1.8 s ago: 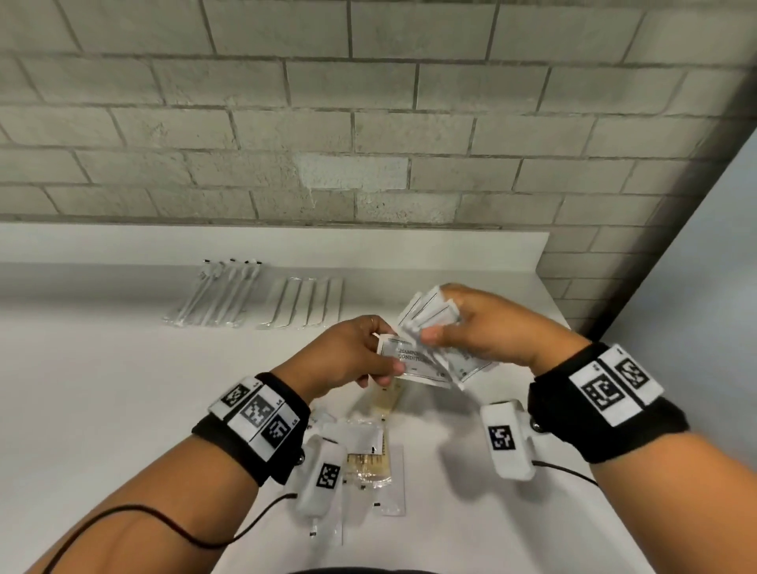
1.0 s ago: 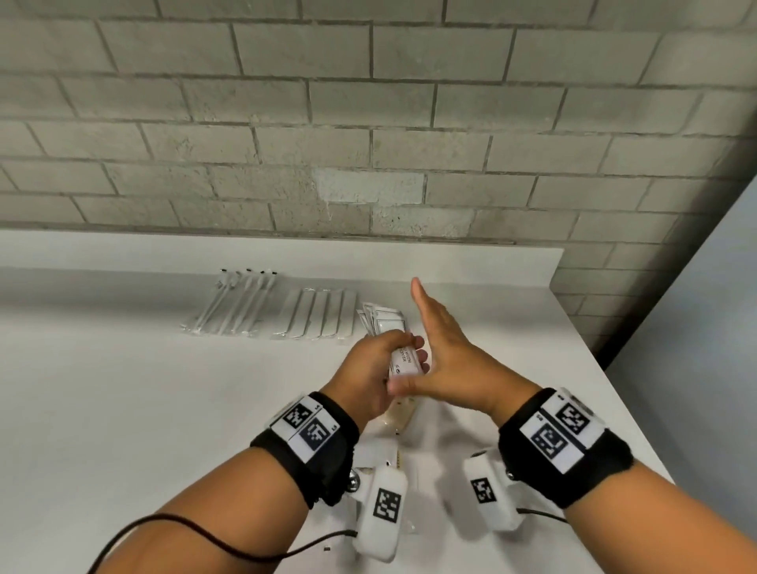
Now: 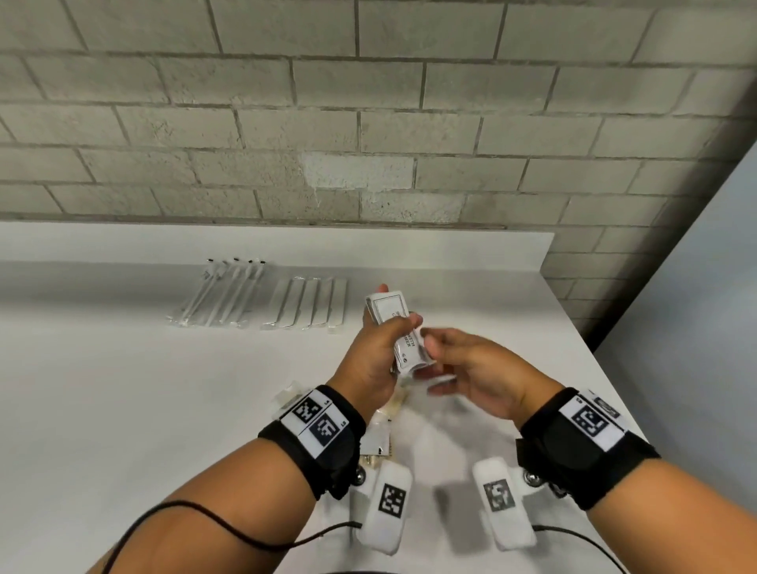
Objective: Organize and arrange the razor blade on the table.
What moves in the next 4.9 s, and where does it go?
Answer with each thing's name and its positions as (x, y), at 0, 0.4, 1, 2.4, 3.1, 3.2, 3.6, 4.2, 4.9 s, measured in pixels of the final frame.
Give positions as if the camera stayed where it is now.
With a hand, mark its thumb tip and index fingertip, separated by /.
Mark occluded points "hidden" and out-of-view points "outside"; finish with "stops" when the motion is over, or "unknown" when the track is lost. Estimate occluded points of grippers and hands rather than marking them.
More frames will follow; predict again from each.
stack of white razor blade packets: (399, 330) (471, 395) (488, 468) (491, 470) (488, 353) (468, 331) (396, 280) (392, 267) (392, 270)
left hand: (416, 320)/(395, 286) (474, 394)/(445, 331) (479, 463)/(469, 448) (467, 478)/(476, 454) (469, 356)/(480, 339) (453, 335)/(463, 318) (386, 288)/(390, 273) (381, 268)/(377, 247) (370, 264)/(368, 269)
right hand: (419, 341)/(410, 334) (482, 408)/(486, 394) (489, 470)/(487, 455) (512, 495)/(512, 468) (500, 369)/(499, 347) (481, 345)/(479, 326) (409, 292)/(402, 278) (405, 275)/(414, 260) (410, 265)/(403, 270)

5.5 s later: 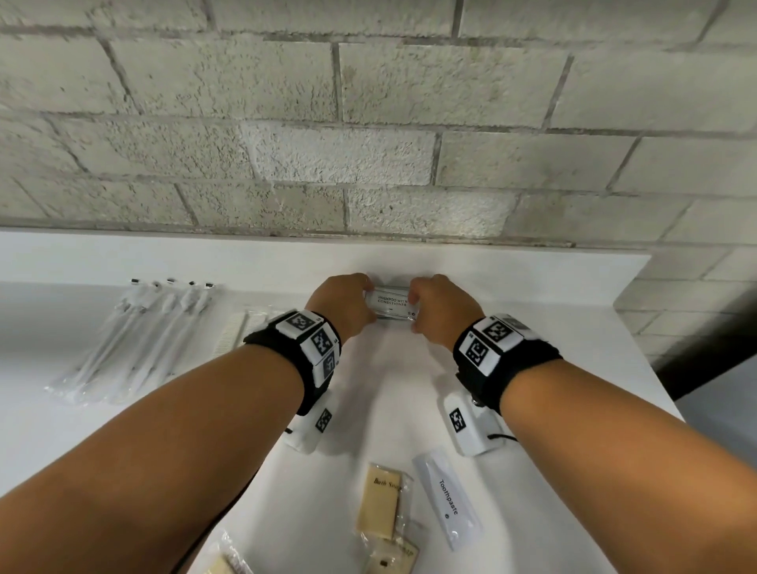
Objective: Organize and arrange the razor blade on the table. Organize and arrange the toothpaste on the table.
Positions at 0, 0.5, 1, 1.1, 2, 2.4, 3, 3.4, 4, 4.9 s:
bunch of white toothpaste sachets: (447, 497) (447, 497) (447, 497) (447, 497) outside outside outside outside outside outside
left hand: (374, 313)/(370, 286) (376, 305)/(373, 278) (376, 371)/(381, 351) (360, 423)/(369, 404) outside outside outside outside outside outside
right hand: (414, 317)/(413, 298) (414, 318)/(422, 287) (447, 391)/(461, 400) (440, 444)/(469, 449) outside outside outside outside outside outside

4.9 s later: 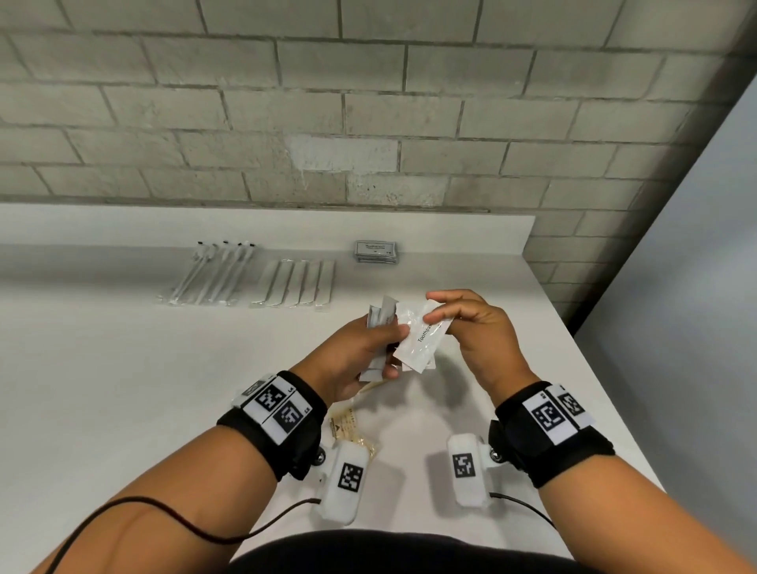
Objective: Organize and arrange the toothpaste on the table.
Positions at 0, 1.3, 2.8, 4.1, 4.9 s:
bunch of white toothpaste sachets: (408, 336) (372, 344) (382, 330) (375, 332) (384, 323)
left hand: (410, 331)/(411, 333) (368, 308)/(393, 327) (372, 340)/(375, 335) (365, 299)/(374, 313) (400, 347)/(409, 337)
right hand: (440, 331)/(425, 319) (432, 297)/(427, 301) (394, 307)/(391, 299) (377, 339)/(380, 327) (375, 362)/(369, 279)

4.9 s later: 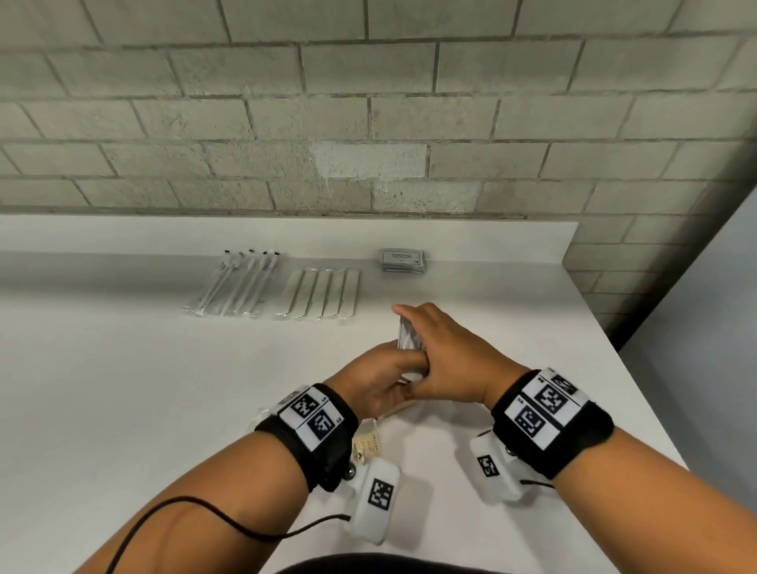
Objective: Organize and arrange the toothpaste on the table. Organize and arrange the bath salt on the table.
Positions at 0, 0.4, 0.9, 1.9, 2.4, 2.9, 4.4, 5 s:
bunch of white toothpaste sachets: (410, 346) (404, 340) (458, 371) (480, 401) (483, 401) (482, 350) (465, 259) (459, 263)
left hand: (428, 372)/(438, 362) (420, 335)/(431, 343) (457, 377)/(451, 346) (464, 408)/(463, 384) (459, 393)/(467, 384) (461, 342)/(467, 333) (448, 252)/(465, 248) (391, 288)/(393, 287)
right hand: (400, 389)/(395, 298) (398, 366)/(414, 297) (479, 377)/(474, 365) (476, 397)/(484, 380) (498, 405)/(494, 398) (492, 357)/(488, 349) (483, 260)/(477, 260) (495, 298)/(496, 305)

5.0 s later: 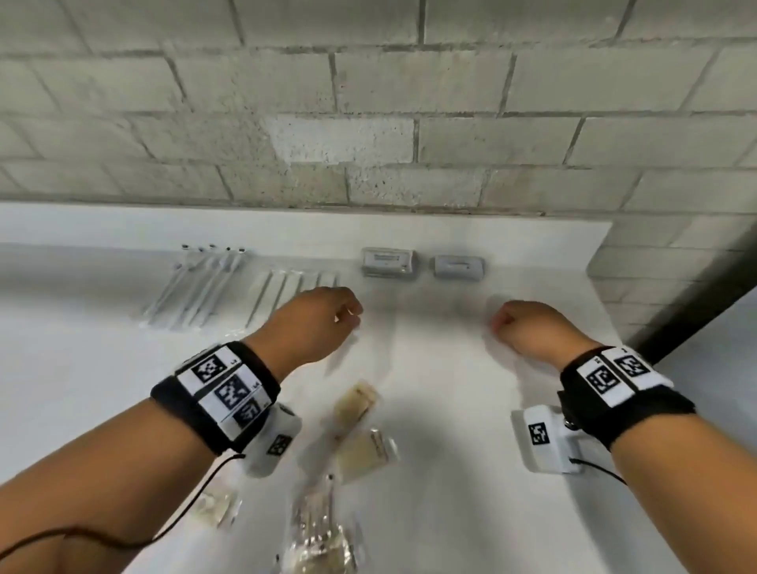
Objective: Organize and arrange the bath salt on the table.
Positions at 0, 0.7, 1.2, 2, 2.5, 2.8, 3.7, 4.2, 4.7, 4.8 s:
bunch of yellow bath salt packets: (214, 507) (214, 529) outside (273, 511) (249, 414) (256, 418) (271, 404) (394, 429) (458, 482) (475, 478)
yellow bath salt packet: (354, 405) (351, 472) (377, 454) (371, 458) (342, 440) (333, 458) (328, 433) (471, 447) (576, 467) (561, 497)
yellow bath salt packet: (363, 453) (374, 481) (381, 502) (375, 499) hidden hidden hidden hidden hidden hidden
yellow bath salt packet: (322, 554) (322, 554) (322, 554) (389, 508) (367, 460) hidden hidden hidden hidden hidden
left hand: (359, 314)/(363, 310) (212, 549)/(220, 488) outside/(243, 558) (295, 537)/(290, 505) (289, 422)/(290, 410) (296, 424)/(286, 421) (325, 387)/(335, 369) (450, 420)/(444, 396) (489, 431)/(484, 432) (504, 449)/(498, 444)
right hand: (497, 323)/(497, 332) (339, 515)/(343, 459) (380, 534)/(382, 494) (363, 524)/(390, 526) (321, 468)/(367, 432) (320, 496)/(356, 444) (330, 416)/(333, 407) (481, 426)/(488, 429) (584, 432)/(590, 447) (573, 437)/(579, 454)

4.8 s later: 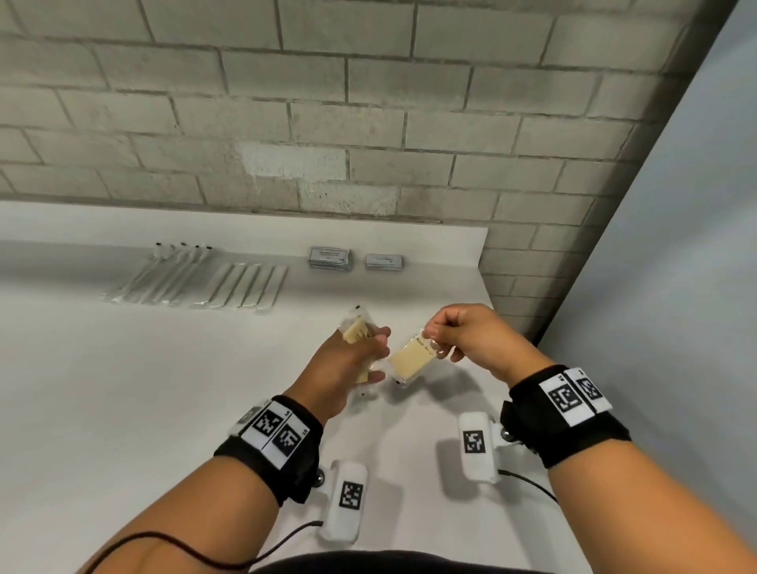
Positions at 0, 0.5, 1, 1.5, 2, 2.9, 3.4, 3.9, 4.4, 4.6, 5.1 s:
bunch of yellow bath salt packets: (358, 340) (360, 338) (360, 346) (344, 339) (345, 337) (349, 337) (348, 335) (353, 337) (337, 325) (335, 319) (343, 319)
yellow bath salt packet: (413, 357) (399, 316) (402, 326) (418, 353) stops
yellow bath salt packet: hidden hidden hidden (375, 327) (387, 314) (385, 334) (385, 327) (386, 327) (418, 351) stops
yellow bath salt packet: hidden hidden hidden hidden hidden hidden hidden hidden (360, 339) (368, 334) (379, 343)
left hand: (384, 339)/(380, 335) (390, 345)/(385, 333) (383, 341)/(383, 337) (371, 331)/(370, 333) (365, 313)/(370, 319) (378, 348)/(372, 340) (377, 343)/(371, 331) (379, 338)/(377, 331) (359, 333)/(360, 323) (364, 327)/(363, 319) (370, 327)/(368, 325)
right hand: (427, 330)/(427, 337) (410, 308)/(410, 298) (409, 325)/(415, 314) (379, 325)/(383, 323) (391, 327)/(380, 313) (388, 313)/(394, 311) (397, 313)/(398, 310) (399, 324)/(402, 307) (429, 333)/(437, 326) (377, 333)/(382, 331) (378, 319)/(380, 319)

